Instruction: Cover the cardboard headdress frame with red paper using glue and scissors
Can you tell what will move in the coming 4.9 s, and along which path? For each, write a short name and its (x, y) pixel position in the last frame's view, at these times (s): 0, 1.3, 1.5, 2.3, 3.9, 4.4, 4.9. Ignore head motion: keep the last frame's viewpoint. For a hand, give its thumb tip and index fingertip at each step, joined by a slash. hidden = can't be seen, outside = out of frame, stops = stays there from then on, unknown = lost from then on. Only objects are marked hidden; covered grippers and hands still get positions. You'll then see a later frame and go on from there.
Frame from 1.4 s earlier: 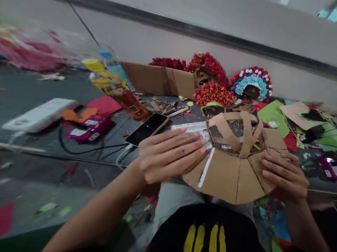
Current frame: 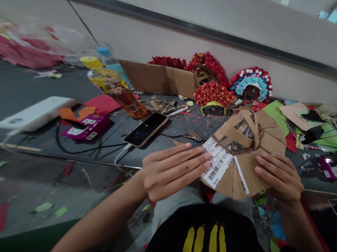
cardboard headdress frame: (243, 155) (226, 114) (220, 95) (228, 100) (308, 111) (274, 108) (284, 110)
left hand: (194, 170)/(218, 166) (206, 110)/(208, 112) (200, 99)/(201, 101) (217, 111)/(213, 109) (208, 123)/(207, 122) (199, 147)/(201, 144) (196, 145)/(198, 142)
right hand: (267, 175)/(252, 171) (256, 86)/(259, 75) (273, 107)/(269, 108) unknown

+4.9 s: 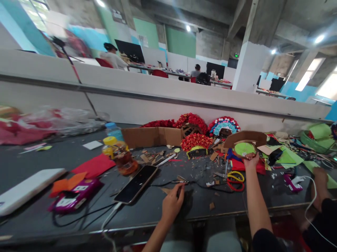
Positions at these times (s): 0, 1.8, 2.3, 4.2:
cardboard headdress frame: (245, 143) (209, 158) (201, 175) (211, 165)
left hand: (183, 188)/(184, 185) (189, 160)/(190, 160) (186, 170)/(184, 170) (150, 184)/(156, 183)
right hand: (258, 149)/(253, 155) (214, 178)/(213, 175) (213, 183)/(218, 172) (206, 175)/(200, 174)

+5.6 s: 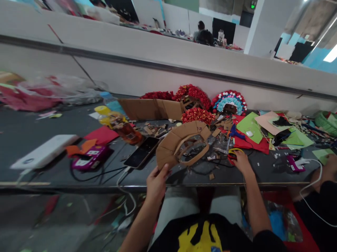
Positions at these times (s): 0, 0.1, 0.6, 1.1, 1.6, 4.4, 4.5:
cardboard headdress frame: (184, 143) (184, 146) (195, 151) (196, 155) (195, 155) (202, 153) (202, 153)
yellow and red handled scissors: (232, 153) (232, 154) (253, 133) (252, 129) (246, 123) hidden hidden
blue glue gun: (235, 133) (235, 133) (235, 133) (235, 133) (235, 133) (239, 124) (239, 124)
large red paper sheet: (252, 143) (252, 143) (252, 143) (252, 143) (252, 143) hidden (244, 137)
left hand: (169, 164)/(167, 162) (170, 166)/(168, 164) (177, 166)/(177, 162) (172, 156)/(169, 151) (168, 157)/(169, 153) unknown
right hand: (233, 159)/(232, 152) (233, 158)/(231, 151) (251, 137)/(257, 132) (252, 130)/(256, 128) (246, 125)/(249, 123) (247, 133)/(244, 130) (248, 133)/(245, 129)

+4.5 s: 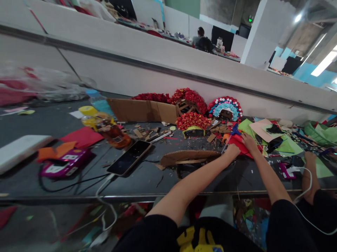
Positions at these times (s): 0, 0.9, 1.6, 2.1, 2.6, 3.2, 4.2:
blue glue gun: (235, 130) (249, 122) (249, 127) (248, 130) (246, 134) stops
large red paper sheet: (240, 145) (241, 140) (236, 136) (232, 134) (227, 136) (222, 131) (216, 137)
left hand: (240, 156)/(240, 151) (228, 138)/(227, 139) (224, 107)/(226, 108) (220, 105)/(219, 106) (210, 109)/(209, 111) (198, 125)/(196, 125) (217, 153)/(217, 153)
right hand: (243, 139)/(240, 136) (254, 132)/(252, 130) (254, 135)/(253, 133) (253, 137)/(255, 137) (260, 129)/(256, 128) (266, 147)/(264, 145) (235, 166)/(231, 166)

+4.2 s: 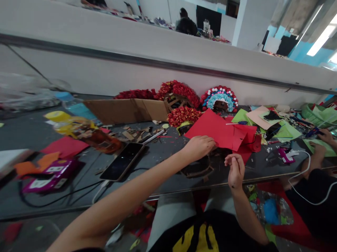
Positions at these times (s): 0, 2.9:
large red paper sheet: (212, 130) (188, 83)
cut red paper scrap: (245, 136) (260, 118)
left hand: (214, 146)/(215, 146) (179, 65)/(182, 66)
right hand: (233, 158)/(229, 158) (274, 112)/(273, 113)

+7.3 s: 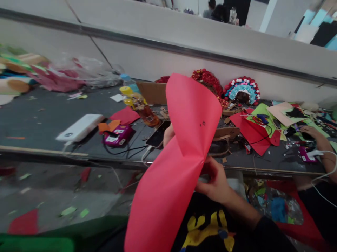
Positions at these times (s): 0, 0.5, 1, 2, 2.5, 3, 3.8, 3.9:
large red paper sheet: (179, 157) (185, 153) (184, 138) (196, 143) (201, 145) (214, 131) (235, 164) (243, 175)
right hand: (187, 187)/(194, 168) (230, 162)/(226, 159) (271, 155)/(269, 152) (237, 172)/(232, 178) (257, 160)/(245, 156) (259, 145)/(256, 139) (271, 166)/(271, 163) (277, 175)/(274, 172)

